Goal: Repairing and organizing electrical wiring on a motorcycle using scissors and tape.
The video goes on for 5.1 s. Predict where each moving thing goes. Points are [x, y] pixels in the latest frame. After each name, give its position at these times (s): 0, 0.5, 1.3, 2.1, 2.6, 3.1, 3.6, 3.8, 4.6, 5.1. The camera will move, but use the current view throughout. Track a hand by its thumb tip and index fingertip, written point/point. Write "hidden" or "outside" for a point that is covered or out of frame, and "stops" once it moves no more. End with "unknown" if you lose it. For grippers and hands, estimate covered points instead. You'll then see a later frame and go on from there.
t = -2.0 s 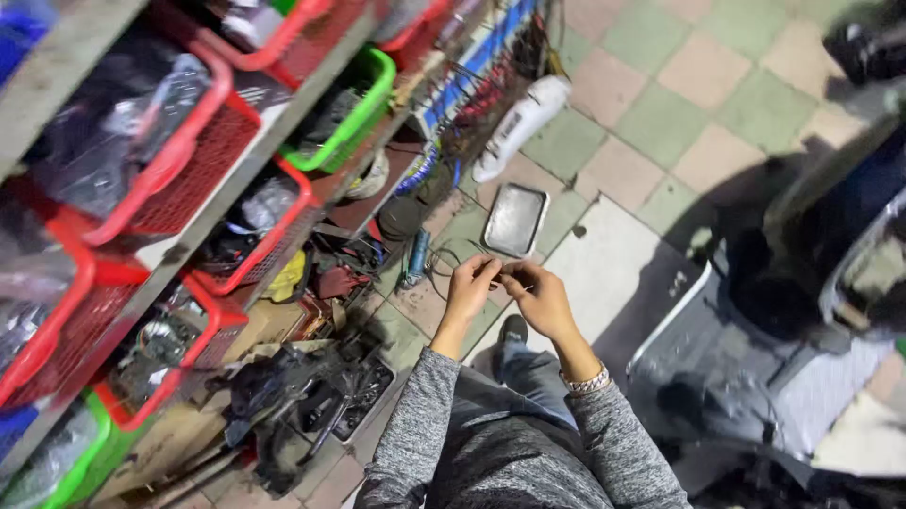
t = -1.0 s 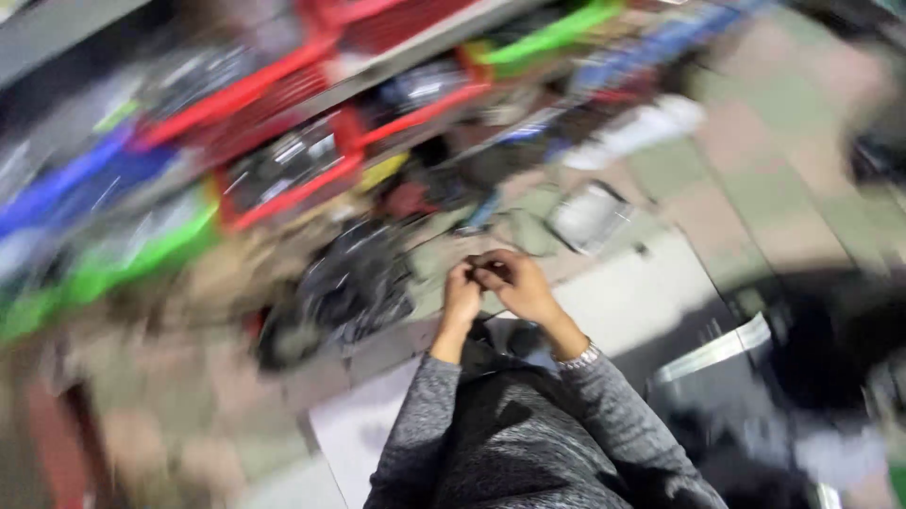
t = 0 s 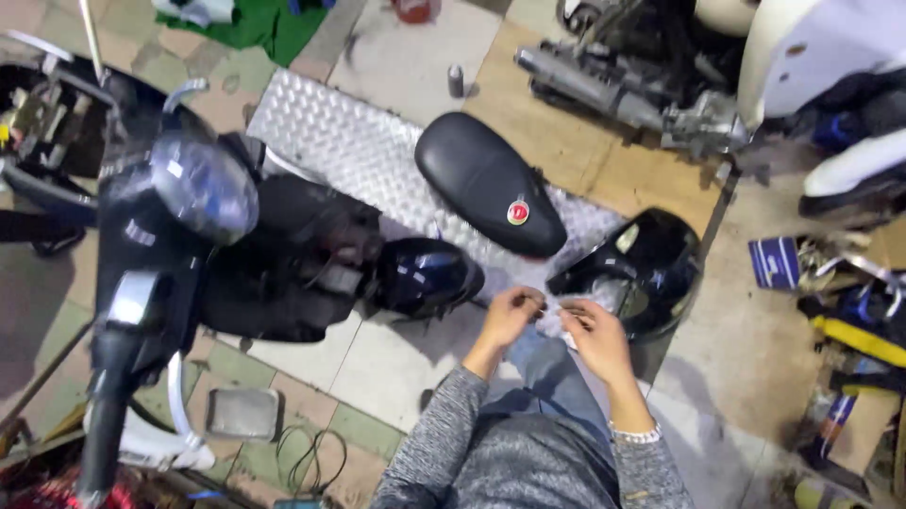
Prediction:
small black electrical connector: [535, 304] [570, 166] outside outside outside outside hidden hidden hidden hidden
left hand: [542, 300]/[545, 298] [569, 166]/[569, 162] outside outside outside outside outside outside outside outside
right hand: [561, 314]/[562, 303] [577, 172]/[574, 166] outside outside outside outside outside outside outside outside

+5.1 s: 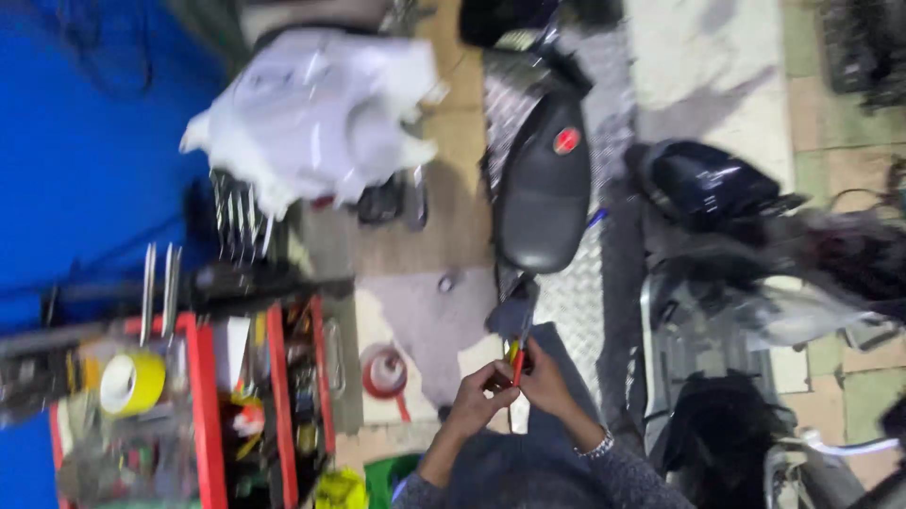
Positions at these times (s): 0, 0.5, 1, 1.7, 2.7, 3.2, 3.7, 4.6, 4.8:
scissors with red and yellow handles: [517, 353] [894, 68] outside outside outside outside outside outside outside
left hand: [517, 391]/[511, 384] [723, 60]/[715, 65] outside outside outside outside outside outside outside
right hand: [500, 363]/[508, 340] [801, 105]/[794, 107] outside outside outside outside outside outside outside

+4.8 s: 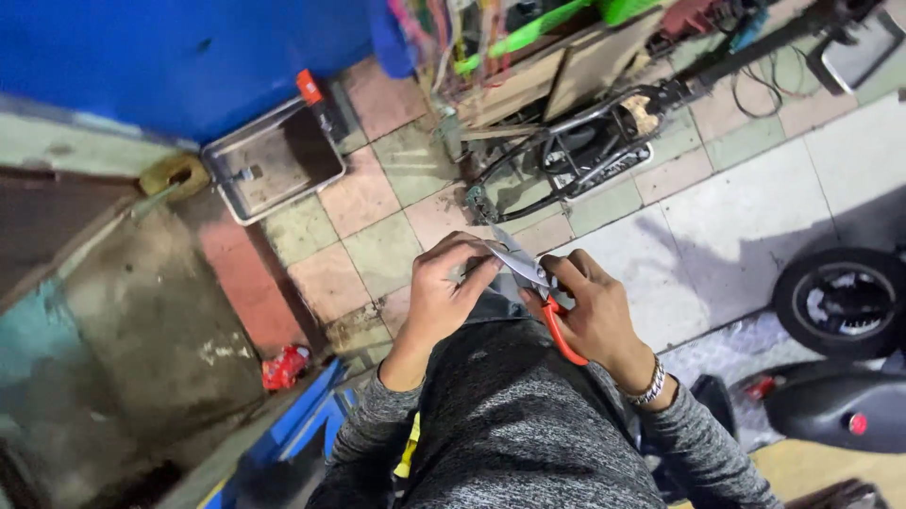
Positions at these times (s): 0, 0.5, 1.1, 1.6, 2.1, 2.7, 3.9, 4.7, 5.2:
scissors with red and yellow handles: [545, 290] [682, 319] outside outside outside outside outside outside outside
short piece of thin gray wire: [490, 254] hidden hidden hidden hidden outside hidden hidden outside
left hand: [500, 256]/[499, 261] [658, 282]/[662, 274] outside outside outside outside outside outside outside
right hand: [524, 296]/[539, 271] [638, 317]/[663, 295] [872, 410]/outside outside outside outside outside outside outside

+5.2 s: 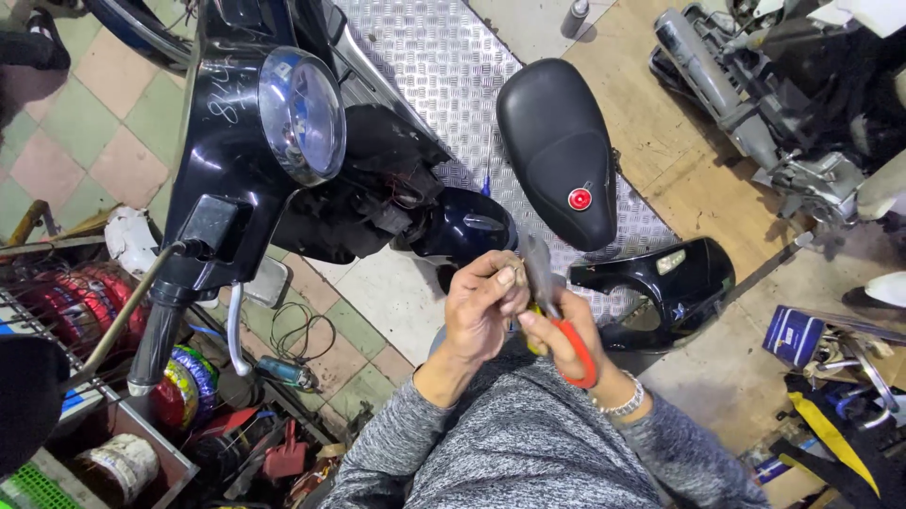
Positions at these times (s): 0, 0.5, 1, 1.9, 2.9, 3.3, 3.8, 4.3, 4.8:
scissors with red and yellow handles: [549, 311] [585, 209] [576, 154] [547, 146] stops
short piece of thin gray wire: [515, 266] [516, 247] [525, 226] [456, 223] [415, 215] [412, 215] [411, 219] [419, 235] [420, 240]
left hand: [514, 272]/[517, 280] [514, 232]/[519, 228] [519, 219]/[513, 220] [395, 182]/[391, 178] [414, 219]/[414, 218] [412, 220]/[408, 218] [407, 222]/[411, 223] [407, 226]/[412, 229] [406, 231]/[394, 231]
right hand: [524, 316]/[526, 315] [570, 222]/[588, 203] [566, 168]/[579, 153] [460, 225]/[455, 220] [420, 215]/[419, 212] [415, 216]/[413, 211] [413, 218]/[411, 214] [414, 226]/[414, 226] [413, 228]/[413, 223]

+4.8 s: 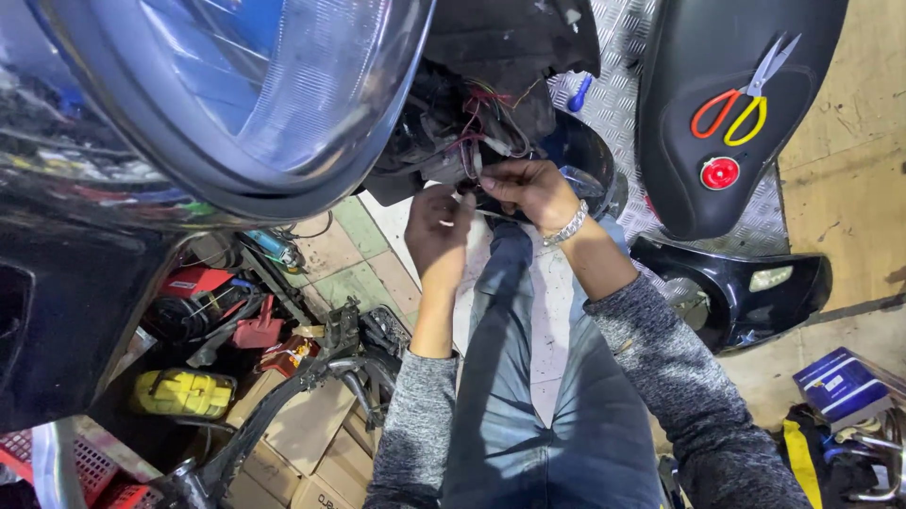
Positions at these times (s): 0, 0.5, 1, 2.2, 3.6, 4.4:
short piece of thin gray wire: [490, 212] [489, 209] [491, 210] [502, 181] hidden hidden
bunch of red and yellow motorcycle wires: [473, 127] [475, 128] [476, 127] [476, 127] [464, 143] [486, 140]
left hand: [473, 196]/[452, 189] [472, 185]/[471, 189] [478, 192]/[475, 182] [480, 188]/[486, 193] [485, 123]/[499, 123] [499, 120]/[515, 87]
right hand: [483, 184]/[483, 171] [483, 185]/[484, 171] [485, 183]/[485, 169] [527, 183]/[536, 173] [713, 146]/[744, 134] [703, 140]/[725, 146]

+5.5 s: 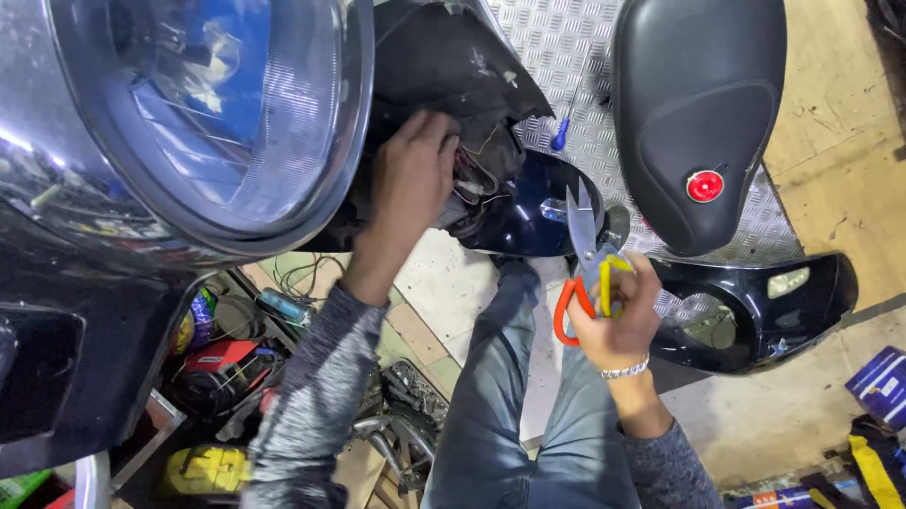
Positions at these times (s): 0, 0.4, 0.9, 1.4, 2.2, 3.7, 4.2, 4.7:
scissors with red and yellow handles: [592, 271] [503, 207] [474, 175] [476, 178] [483, 181] [720, 120] [714, 112] [714, 112]
left hand: [453, 140]/[456, 133] [443, 133]/[447, 123] [444, 138]/[447, 134] [445, 141]/[452, 136] [445, 140]/[451, 141] [458, 230]/[459, 232] [481, 206]/[481, 209] [507, 206]/[509, 194]
right hand: [575, 289]/[628, 256] [475, 230]/[510, 186] [453, 199]/[479, 171] [458, 195]/[482, 176] [464, 200]/[486, 171] [708, 143]/[739, 128] [521, 215]/[515, 207] [673, 182]/[679, 177]

